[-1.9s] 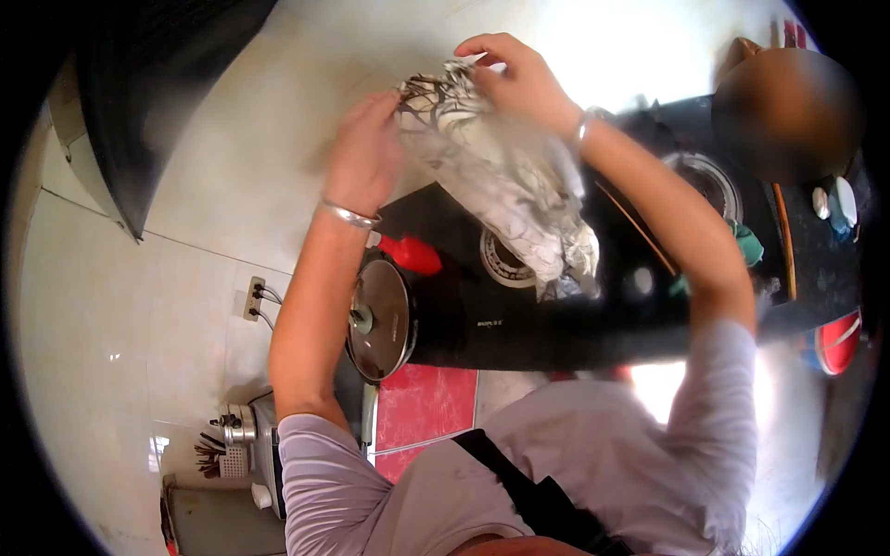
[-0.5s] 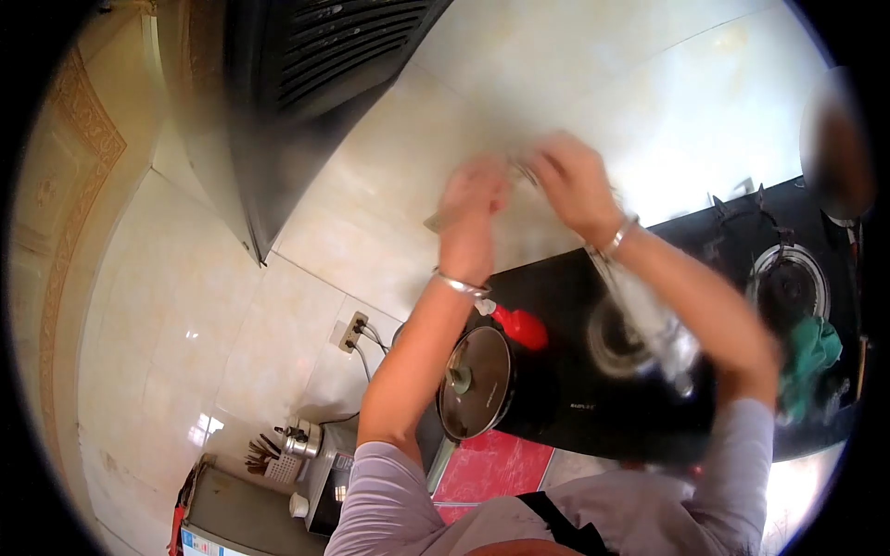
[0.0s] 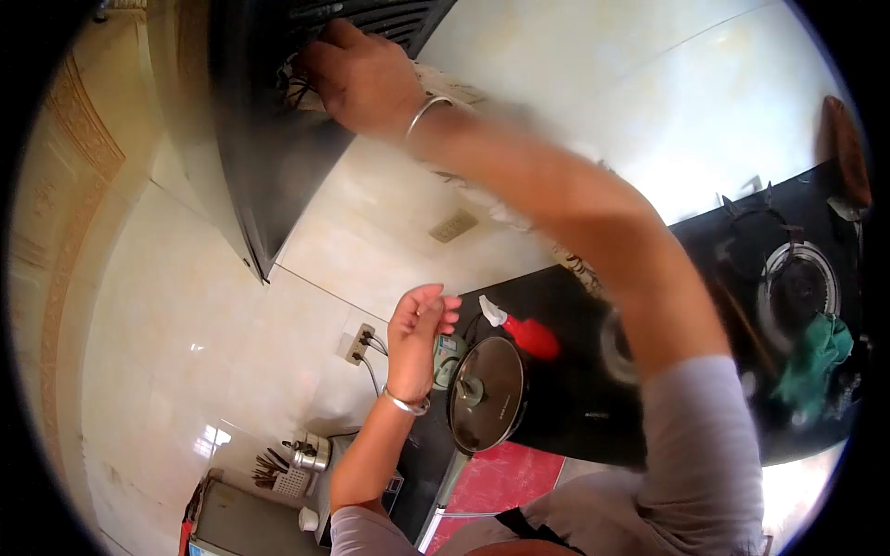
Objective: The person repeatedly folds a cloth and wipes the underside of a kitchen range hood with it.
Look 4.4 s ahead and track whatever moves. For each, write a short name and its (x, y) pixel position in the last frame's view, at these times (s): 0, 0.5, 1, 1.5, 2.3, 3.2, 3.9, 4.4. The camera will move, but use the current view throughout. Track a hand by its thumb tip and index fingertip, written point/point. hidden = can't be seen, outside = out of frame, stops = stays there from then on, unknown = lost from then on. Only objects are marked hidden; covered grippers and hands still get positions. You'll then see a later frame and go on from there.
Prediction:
white cloth with black pattern: (512, 220) (525, 231) (508, 209) (503, 212) (499, 205) (627, 159) (563, 193) (640, 149)
left hand: (437, 303)/(441, 289) (434, 318)/(440, 306) (443, 322)/(450, 315) (443, 327)/(451, 320) (438, 336)/(445, 329) (411, 360)/(417, 355) (427, 345)/(432, 339) (423, 341)/(428, 337)
right hand: (321, 72)/(307, 65) (339, 57)/(338, 48) (333, 40)/(328, 37) (314, 42)/(321, 26) (328, 25)/(334, 18) outside (423, 21)/(418, 6) outside

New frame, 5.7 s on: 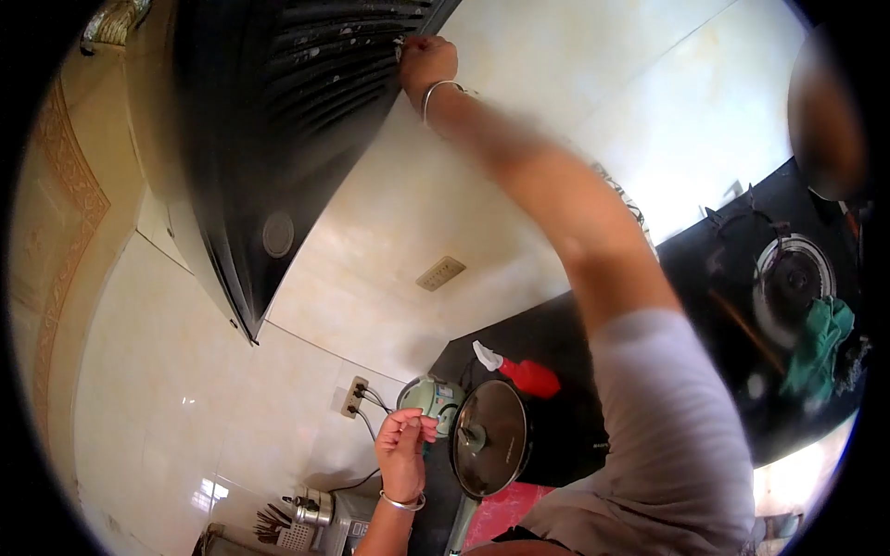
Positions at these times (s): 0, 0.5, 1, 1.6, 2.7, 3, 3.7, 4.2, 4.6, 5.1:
white cloth with black pattern: (623, 197) (522, 248) (505, 265) (561, 275) (665, 369) (663, 366) (670, 363) (650, 364) (641, 364) (632, 346)
left hand: (413, 419)/(418, 413) (411, 443)/(416, 437) (418, 455)/(422, 446) (450, 435)/(456, 424) (641, 339)/(645, 330) (616, 341)/(626, 334) (635, 318)/(630, 311) (625, 322)/(625, 320) (615, 324)/(615, 323) (582, 284)/(585, 281)
right hand: (411, 42)/(405, 42) (369, 56)/(364, 54) (342, 66)/(331, 65) (436, 134)/(424, 127) (662, 298)/(667, 279) (691, 303)/(695, 290) (673, 310)/(675, 317) (636, 311)/(634, 316) (627, 314)/(621, 305) (599, 281)/(603, 281)

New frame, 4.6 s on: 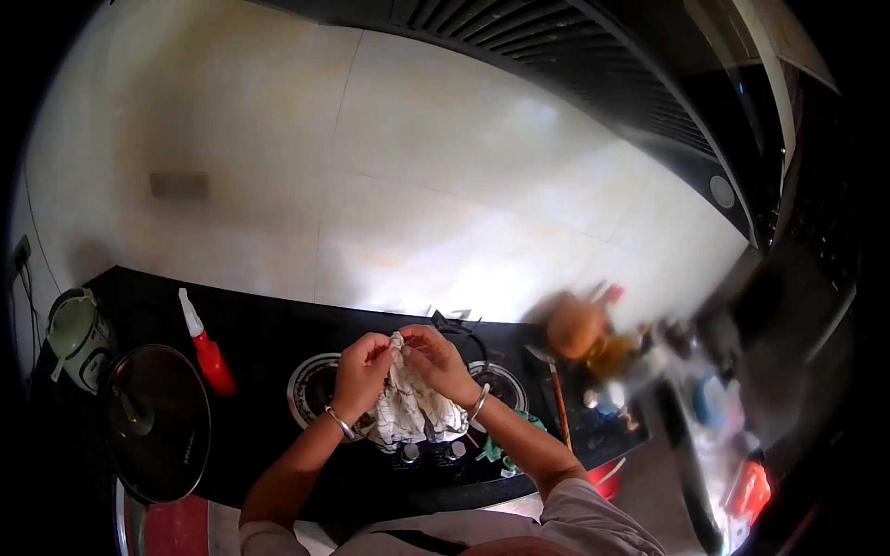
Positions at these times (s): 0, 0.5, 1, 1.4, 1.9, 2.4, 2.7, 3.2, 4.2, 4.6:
white cloth with black pattern: (409, 396) (411, 377) (422, 274) (411, 236) (419, 213) (407, 212) (407, 213) (409, 211) (406, 215) (404, 223)
left hand: (394, 353)/(393, 352) (392, 305)/(390, 303) (445, 221)/(431, 191) (451, 133)/(439, 117) (478, 116)/(467, 106) (444, 109)/(442, 100) (443, 108)/(444, 98) (450, 112)/(450, 102) (453, 116)/(453, 102) (443, 151)/(412, 99)
right hand: (407, 350)/(403, 340) (406, 311)/(402, 313) (454, 108)/(450, 118) (460, 43)/(459, 48) (471, 31)/(468, 40) (455, 42)/(456, 37) (457, 39)/(460, 31) (468, 35)/(462, 40) (474, 44)/(465, 55) (467, 30)/(454, 39)

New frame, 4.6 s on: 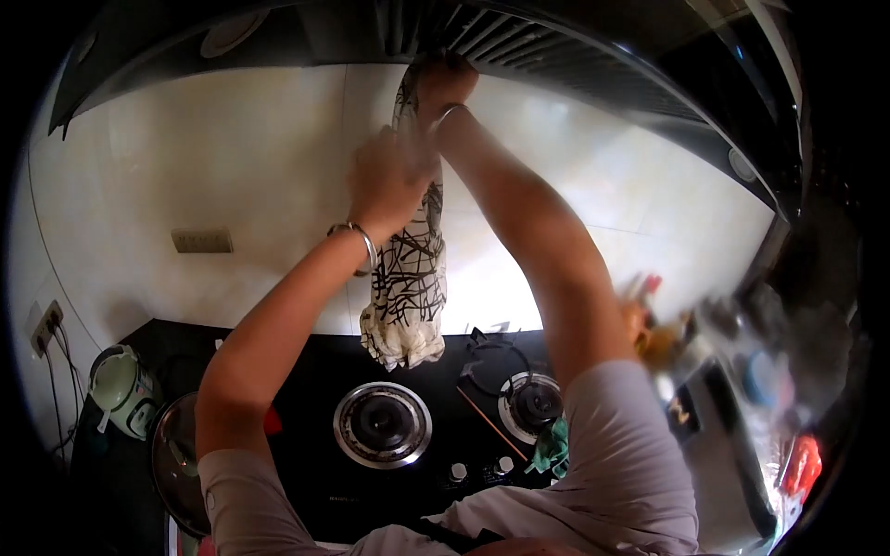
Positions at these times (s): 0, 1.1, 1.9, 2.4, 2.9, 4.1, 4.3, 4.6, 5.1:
white cloth with black pattern: (413, 243) (430, 250) (422, 222) (439, 223) (440, 249) (429, 281) (429, 267) (454, 218) (417, 134)
left hand: (434, 169)/(397, 127) (432, 172)/(405, 139) (410, 173)/(390, 128) (430, 216)/(413, 177) (437, 202)/(422, 181) (424, 201)/(423, 201) (427, 181)/(425, 181) (430, 169)/(421, 154) (455, 186)/(413, 142)
right hand: (434, 52)/(425, 63) (401, 27)/(411, 19) (420, 28)/(411, 36) (445, 91)/(439, 89) (451, 143)/(445, 134) (440, 210)/(437, 192) (432, 200)/(429, 181) (466, 126)/(471, 114) (418, 12)/(418, 4)

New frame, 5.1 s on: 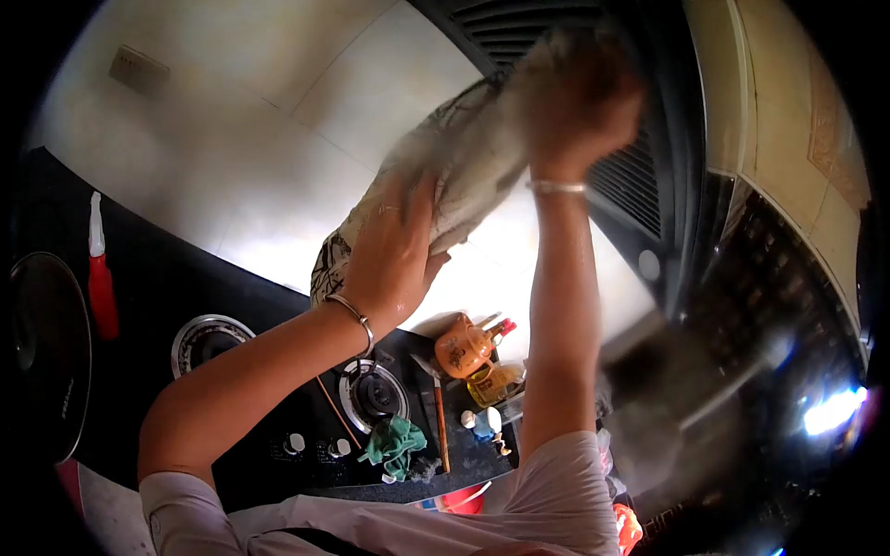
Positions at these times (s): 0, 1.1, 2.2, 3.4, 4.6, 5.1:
white cloth with black pattern: (452, 174) (511, 233) (430, 158) (438, 128) (373, 254) (371, 361)
left hand: (438, 244)/(435, 171) (459, 269)/(477, 211) (394, 233)/(389, 178) (408, 212)/(406, 144) (386, 290)/(372, 245) (391, 282)/(385, 275)
right hand: (592, 50)/(604, 45) (657, 184)/(656, 173) (558, 56)/(568, 57) outside (450, 214)/(451, 205) (454, 279)/(452, 284)

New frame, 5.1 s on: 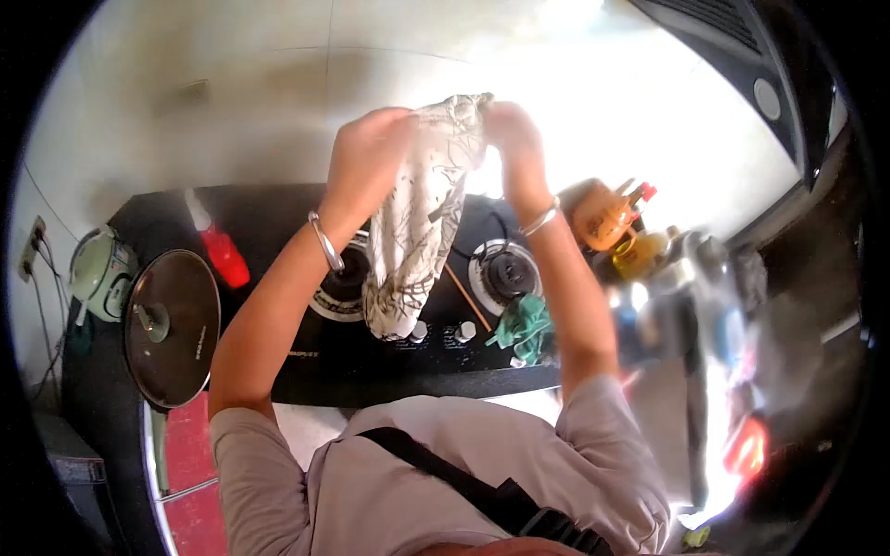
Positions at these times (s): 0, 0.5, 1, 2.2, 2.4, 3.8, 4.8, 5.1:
white cloth with black pattern: (421, 208) (451, 221) (489, 225) (547, 238) (559, 234) (581, 102) (573, 102) (574, 104)
left hand: (412, 128)/(413, 127) (471, 128)/(470, 134) (500, 142)/(502, 117) (542, 110)/(531, 115) (560, 110)/(550, 115) (338, 306)/(329, 300) (322, 347)/(311, 341) (326, 346)/(313, 340)
right hand: (487, 111)/(486, 116) (496, 158)/(496, 146) (520, 145)/(515, 148) (550, 148)/(571, 121) (567, 138)/(589, 122) (663, 10)/(655, 7) (658, 5)/(652, 3) (651, 5)/(651, 1)

